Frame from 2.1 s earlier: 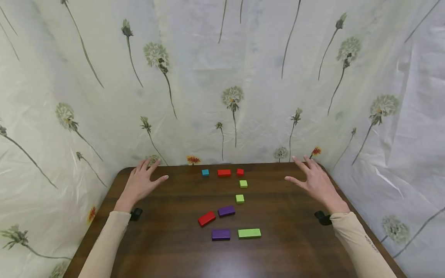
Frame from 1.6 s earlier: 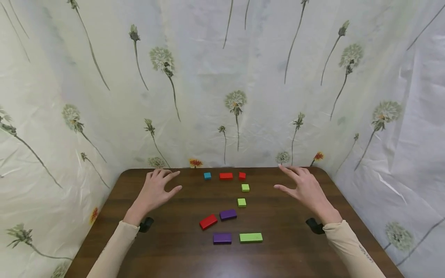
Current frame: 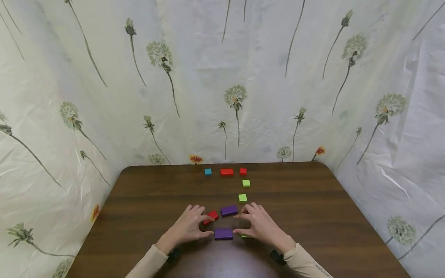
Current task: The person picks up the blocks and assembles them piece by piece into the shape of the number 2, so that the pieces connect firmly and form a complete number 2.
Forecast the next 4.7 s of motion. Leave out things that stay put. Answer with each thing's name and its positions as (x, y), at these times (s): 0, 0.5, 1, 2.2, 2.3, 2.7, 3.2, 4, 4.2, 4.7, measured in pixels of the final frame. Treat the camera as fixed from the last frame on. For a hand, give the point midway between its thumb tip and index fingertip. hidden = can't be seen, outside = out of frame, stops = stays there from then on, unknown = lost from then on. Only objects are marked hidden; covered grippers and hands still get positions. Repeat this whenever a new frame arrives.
right hand: (242, 222) (239, 230) (239, 230) (233, 229) (233, 229) (232, 228) (234, 230) (234, 230) (235, 226) (244, 218)

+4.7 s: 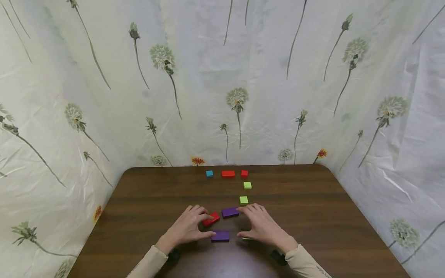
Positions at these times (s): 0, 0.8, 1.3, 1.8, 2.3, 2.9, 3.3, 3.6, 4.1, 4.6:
long lime green block: (246, 239) (246, 239) (246, 239) (246, 239) (246, 239) (246, 239) (246, 239) (255, 235) (254, 236) (250, 237)
left hand: (223, 223) (225, 223) (227, 223) (237, 222) (245, 223) (251, 226) (253, 229) (252, 231) (251, 234) (248, 234)
right hand: (245, 219) (249, 221) (252, 222) (268, 218) (276, 218) (275, 223) (270, 228) (269, 231) (269, 233) (266, 234)

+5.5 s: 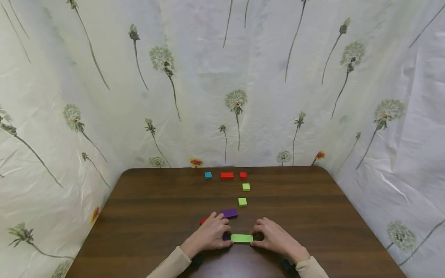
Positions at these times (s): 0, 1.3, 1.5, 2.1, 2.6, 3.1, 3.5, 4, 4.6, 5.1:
left hand: (240, 235) (239, 235) (239, 236) (241, 236) (243, 234) (241, 231) (241, 231) (232, 222) (213, 203) (202, 196)
right hand: (258, 236) (255, 236) (255, 236) (255, 236) (254, 235) (256, 227) (256, 226) (253, 217) (250, 198) (247, 189)

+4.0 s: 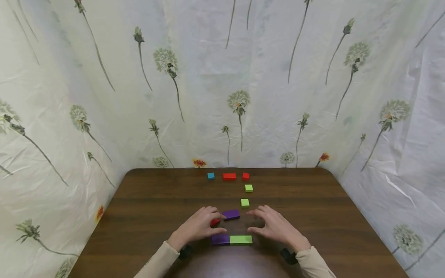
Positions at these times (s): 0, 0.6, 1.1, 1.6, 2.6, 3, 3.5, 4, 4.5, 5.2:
left hand: (234, 222) (216, 204) (205, 196) (201, 199) (210, 213) (212, 216) (213, 220) stops
right hand: (255, 218) (252, 199) (249, 190) (242, 194) (230, 210) (227, 214) stops

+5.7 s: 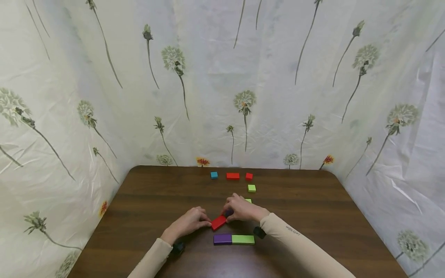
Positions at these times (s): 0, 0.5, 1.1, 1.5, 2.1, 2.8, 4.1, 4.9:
left hand: (221, 221) (222, 222) (222, 224) (222, 225) (222, 226) (221, 225) (223, 205) (228, 198)
right hand: (232, 215) (234, 217) (234, 218) (234, 219) (234, 219) (233, 219) (249, 205) (256, 200)

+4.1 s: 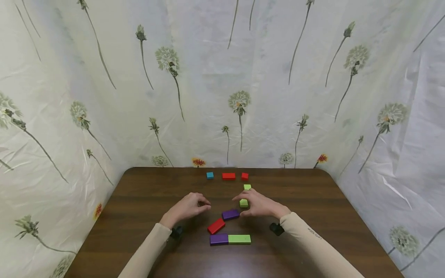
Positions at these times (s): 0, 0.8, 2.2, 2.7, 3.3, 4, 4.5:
left hand: (220, 205) (224, 198) (231, 206) (233, 208) (234, 209) stops
right hand: (245, 205) (252, 199) (251, 207) (251, 210) (249, 209) (245, 211) (244, 210)

